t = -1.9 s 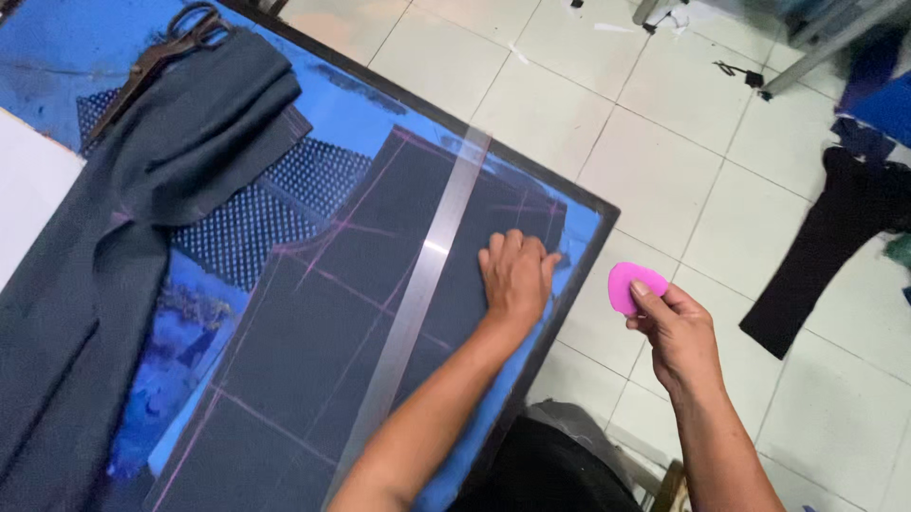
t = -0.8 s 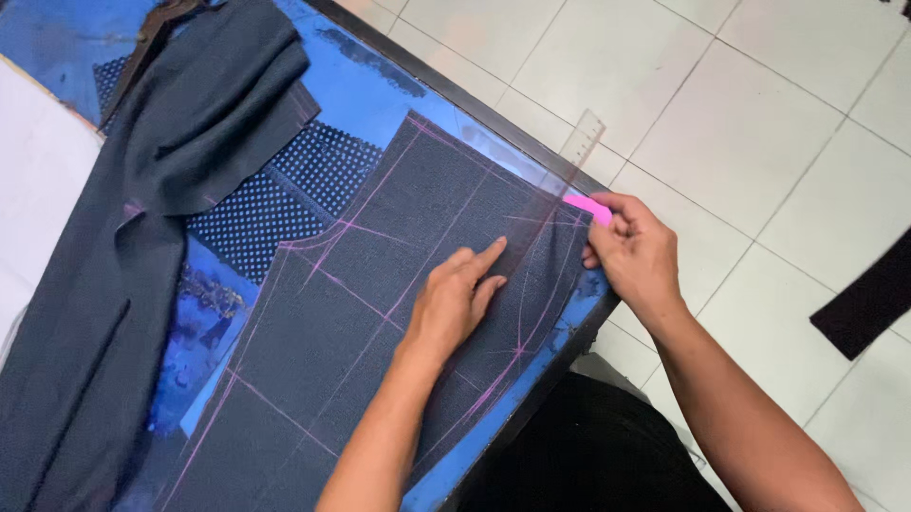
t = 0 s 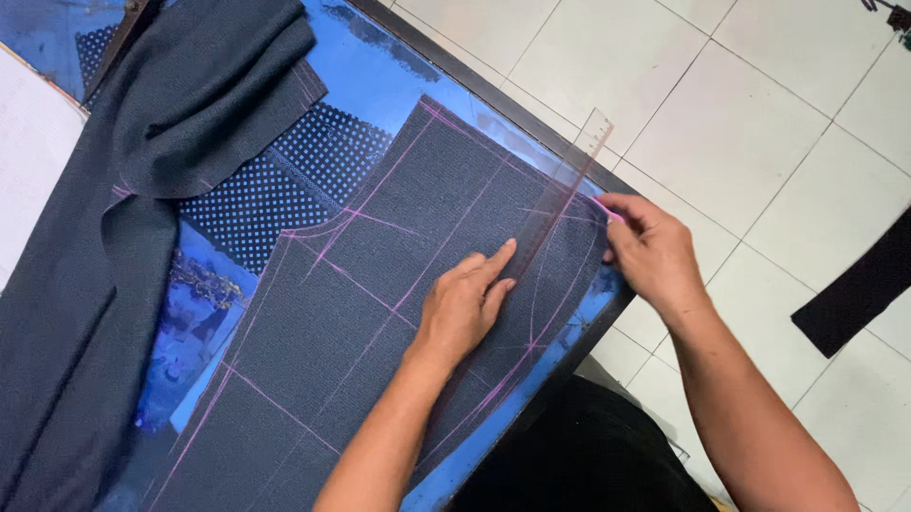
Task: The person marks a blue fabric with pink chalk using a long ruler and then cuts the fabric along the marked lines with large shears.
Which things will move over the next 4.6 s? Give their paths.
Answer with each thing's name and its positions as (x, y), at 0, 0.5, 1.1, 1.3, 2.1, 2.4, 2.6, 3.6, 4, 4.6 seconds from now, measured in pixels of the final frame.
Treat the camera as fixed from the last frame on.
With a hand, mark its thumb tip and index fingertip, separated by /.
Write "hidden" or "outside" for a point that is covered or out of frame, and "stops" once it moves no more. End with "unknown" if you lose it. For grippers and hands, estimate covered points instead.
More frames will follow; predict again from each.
long clear ruler: (488, 313) (489, 314) (495, 315) (502, 331) (514, 372) (516, 381) (511, 382) (596, 245) (587, 247) (528, 197)
pink tailor's chalk: (608, 212) (607, 206) (604, 212) (597, 227) (565, 299) (561, 327) (551, 362) (571, 179) (585, 192) (433, 88)
left hand: (507, 285)/(515, 244) (508, 288)/(515, 243) (509, 289)/(515, 246) (513, 303)/(515, 260) (518, 346)/(507, 302) (521, 358)/(509, 314) (517, 357)/(509, 315) (529, 217)/(506, 223) (525, 216)/(502, 223) (465, 156)/(404, 142)
right hand: (606, 228)/(602, 202) (608, 220)/(616, 191) (597, 222)/(603, 202) (590, 229)/(598, 209) (560, 298)/(567, 278) (555, 329)/(561, 304) (554, 357)/(557, 334) (570, 192)/(550, 175) (580, 197)/(563, 185) (443, 92)/(432, 70)

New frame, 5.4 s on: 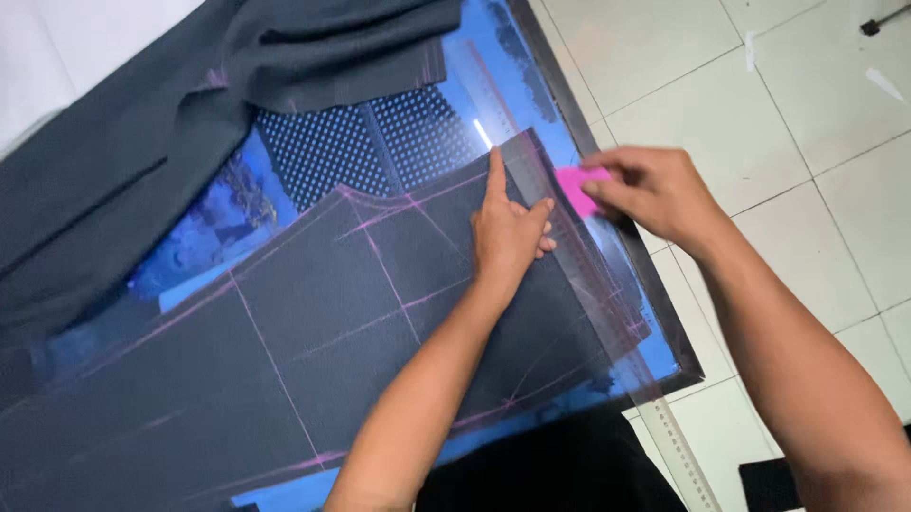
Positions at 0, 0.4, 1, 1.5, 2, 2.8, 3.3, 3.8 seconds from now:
long clear ruler: (581, 273) (612, 321) (479, 339) (444, 364) (433, 363) stops
pink tailor's chalk: (581, 188) (606, 231) (636, 273) (621, 293) (606, 294) (513, 358) (574, 468) (698, 417)
chalk-marked dark blue trouser panel: (339, 336) (342, 334) (341, 330) (341, 330) (341, 330) (338, 335) (325, 350) (331, 339)
left hand: (547, 204)/(495, 155) (593, 286)/(533, 226) (440, 311)/(363, 280) (403, 328)/(342, 298) (507, 423)/(429, 348) (501, 422)/(453, 352) (514, 392)/(549, 375) (435, 357)/(412, 320)
right hand: (588, 186)/(584, 164) (614, 236)/(607, 212) (646, 283)/(650, 279) (623, 283)/(632, 289) (611, 284)/(620, 289) (513, 378)/(512, 358) (579, 467)/(579, 473) (700, 416)/(697, 410)

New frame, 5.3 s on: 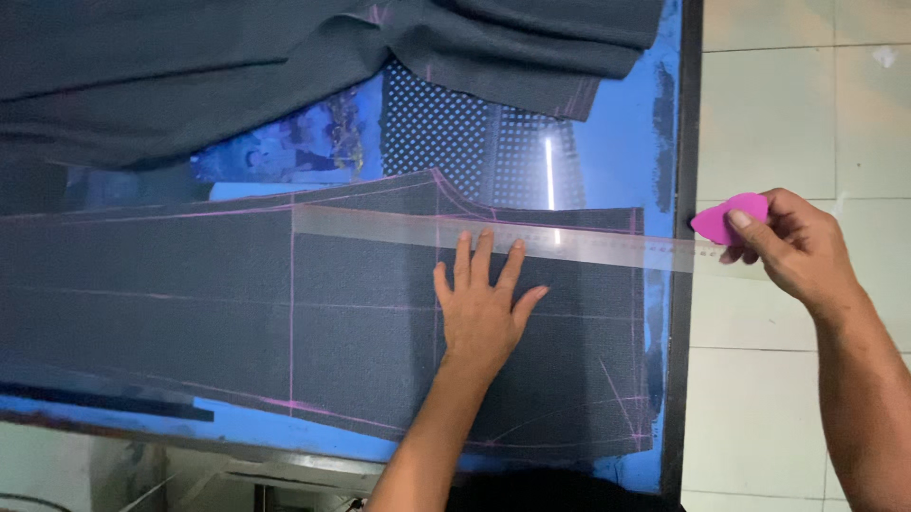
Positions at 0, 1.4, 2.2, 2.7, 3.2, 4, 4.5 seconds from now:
long clear ruler: (548, 245) (550, 251) (569, 290) (511, 372) (517, 378) (513, 376) (507, 378)
pink tailor's chalk: (729, 219) (493, 216) (772, 332) outside (608, 397) (617, 371) (571, 371)
chalk-marked dark blue trouser panel: (367, 306) (358, 313) (353, 309) (353, 309) (343, 322) (339, 313) (329, 315)
left hand: (545, 288)/(519, 244) (525, 279)/(514, 247) (480, 279)/(468, 248) (487, 293)/(487, 255) (491, 296)/(491, 254) (490, 297)/(485, 241) (450, 294)/(485, 265)
right hand: (735, 216)/(737, 222) (498, 219)/(475, 207) (793, 323)/(770, 326) outside (614, 344)/(623, 354) (623, 317)/(619, 330) (565, 322)/(558, 330)

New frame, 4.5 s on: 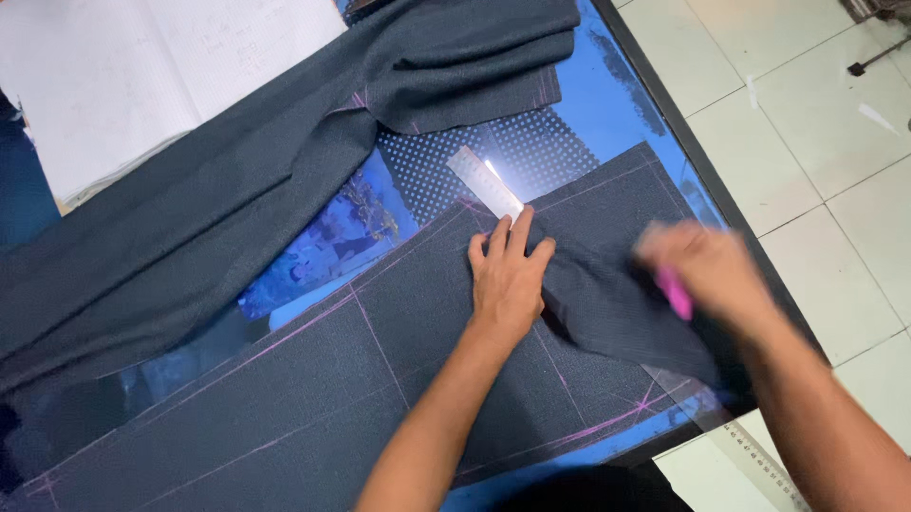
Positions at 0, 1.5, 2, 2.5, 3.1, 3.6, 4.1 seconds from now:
long clear ruler: (619, 334) (525, 378) (547, 381) (553, 387) stops
pink tailor's chalk: (673, 292) (643, 508) (666, 485) (595, 412) (734, 296) (691, 323) (624, 296)
chalk-marked dark blue trouser panel: (455, 348) (476, 465) (476, 465) (476, 465) (466, 386) (458, 395) (457, 418)
left hand: (525, 293)/(546, 248) (552, 409)/(525, 348) (572, 418)/(538, 351) (574, 422)/(541, 352) (576, 418)/(539, 349) (575, 416)/(541, 344) (572, 418)/(554, 343)
right hand: (642, 255)/(638, 267) (659, 501)/(645, 500) (672, 476)/(671, 473) (589, 422)/(590, 394) (726, 286)/(744, 290) (692, 308)/(707, 327) (632, 287)/(644, 295)

